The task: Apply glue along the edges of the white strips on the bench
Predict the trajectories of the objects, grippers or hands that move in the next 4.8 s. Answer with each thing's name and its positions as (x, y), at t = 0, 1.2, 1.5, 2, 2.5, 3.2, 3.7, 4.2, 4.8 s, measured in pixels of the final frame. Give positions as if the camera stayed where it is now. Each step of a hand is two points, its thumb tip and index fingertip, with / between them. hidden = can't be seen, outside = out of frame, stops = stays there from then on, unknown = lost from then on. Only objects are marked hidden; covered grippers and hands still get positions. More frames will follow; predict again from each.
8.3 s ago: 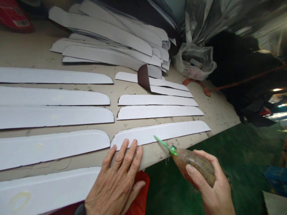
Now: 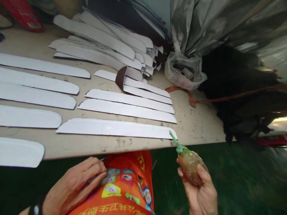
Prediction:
glue bottle with green nozzle: (190, 165) (176, 151) (180, 151) (182, 150) (191, 145) (176, 130) (179, 133) (159, 126) (142, 124)
left hand: (105, 171)/(109, 173) (145, 146)/(148, 137) (144, 147)/(147, 137) (145, 146)/(148, 137) (145, 131)/(141, 118) (145, 134)/(140, 121) (148, 139)/(141, 122) (104, 125)/(106, 114) (108, 125)/(107, 116)
right hand: (197, 163)/(192, 154) (172, 149)/(179, 143) (176, 149)/(183, 144) (177, 147)/(185, 144) (189, 142)/(194, 138) (173, 129)/(180, 126) (174, 128)/(182, 128) (153, 124)/(161, 120) (136, 124)/(143, 116)

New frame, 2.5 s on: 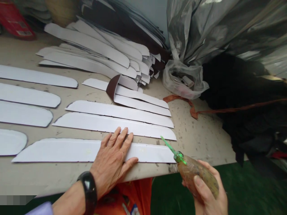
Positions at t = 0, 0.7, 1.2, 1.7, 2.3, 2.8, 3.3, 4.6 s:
glue bottle with green nozzle: (196, 175) (176, 154) (180, 158) (153, 151) (131, 148) (139, 144) (136, 121) (194, 137)
left hand: (137, 154)/(133, 135) (136, 158)/(133, 139) (140, 165)/(134, 140) (84, 148)/(88, 132) (89, 148)/(90, 134) (80, 144)/(85, 129) (102, 126)/(102, 115) (96, 128)/(104, 112)
right hand: (193, 173)/(199, 163) (171, 153)/(181, 147) (173, 153)/(184, 149) (145, 149)/(157, 140) (124, 148)/(134, 136) (130, 144)/(147, 133) (130, 122)/(141, 113) (193, 132)/(198, 128)

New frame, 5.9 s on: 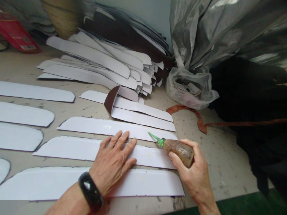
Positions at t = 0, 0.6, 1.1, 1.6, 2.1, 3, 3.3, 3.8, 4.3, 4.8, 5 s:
glue bottle with green nozzle: (178, 151) (185, 142) (172, 134) (174, 135) (172, 134) (165, 126) (177, 131) (172, 130) (121, 112) (130, 119) (139, 128)
white strip with brown backing: (130, 116) (130, 116) (130, 116) (130, 116) (126, 120) (122, 120) (129, 122) stops
left hand: (134, 155)/(135, 141) (129, 135)/(132, 123) (131, 137)/(132, 125) (131, 137)/(133, 125) (105, 125)/(110, 119) (89, 118)/(83, 116) (99, 126)/(102, 118) (111, 122)/(110, 118) (110, 122)/(110, 117) stops
right hand: (172, 153)/(180, 144) (181, 140)/(187, 134) (168, 136)/(175, 128) (170, 134)/(177, 127) (172, 130)/(174, 126) (168, 120)/(167, 118) (180, 125)/(181, 125) (174, 125)/(173, 121) (125, 104)/(126, 106) (130, 113)/(133, 112) (132, 128)/(142, 118)

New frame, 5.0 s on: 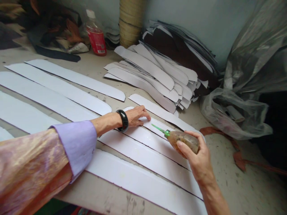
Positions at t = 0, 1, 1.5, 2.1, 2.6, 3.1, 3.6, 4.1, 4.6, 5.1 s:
glue bottle with green nozzle: (183, 142) (176, 139) (190, 130) (174, 117) (176, 116) (238, 148) (222, 147) (215, 144) (222, 147) (217, 148)
left hand: (147, 124)/(148, 119) (146, 124)/(148, 119) (144, 123)/(148, 114) (144, 123)/(148, 114) (145, 123)/(148, 114) (142, 117)/(149, 111) (142, 118)/(148, 111) (144, 118)/(147, 110) (144, 119)/(148, 111) (142, 123)/(148, 113)
right hand: (178, 141)/(184, 133) (170, 139)/(178, 132) (188, 127)/(191, 123) (170, 116)/(177, 111) (171, 115)/(179, 111) (235, 144)/(239, 140) (218, 146)/(224, 141) (210, 143)/(217, 139) (222, 142)/(224, 140) (215, 143)/(218, 139)

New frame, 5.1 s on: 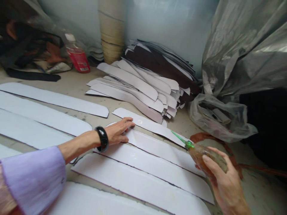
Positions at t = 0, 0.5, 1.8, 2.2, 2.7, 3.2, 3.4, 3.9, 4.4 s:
glue bottle with green nozzle: (207, 160) (176, 145) outside outside outside outside outside outside outside
left hand: (127, 140)/(134, 127) (132, 138)/(135, 128) (134, 135)/(136, 126) (132, 131)/(134, 125) outside outside outside outside outside
right hand: (203, 155)/(207, 148) (172, 143)/(178, 135) outside outside outside outside outside outside outside

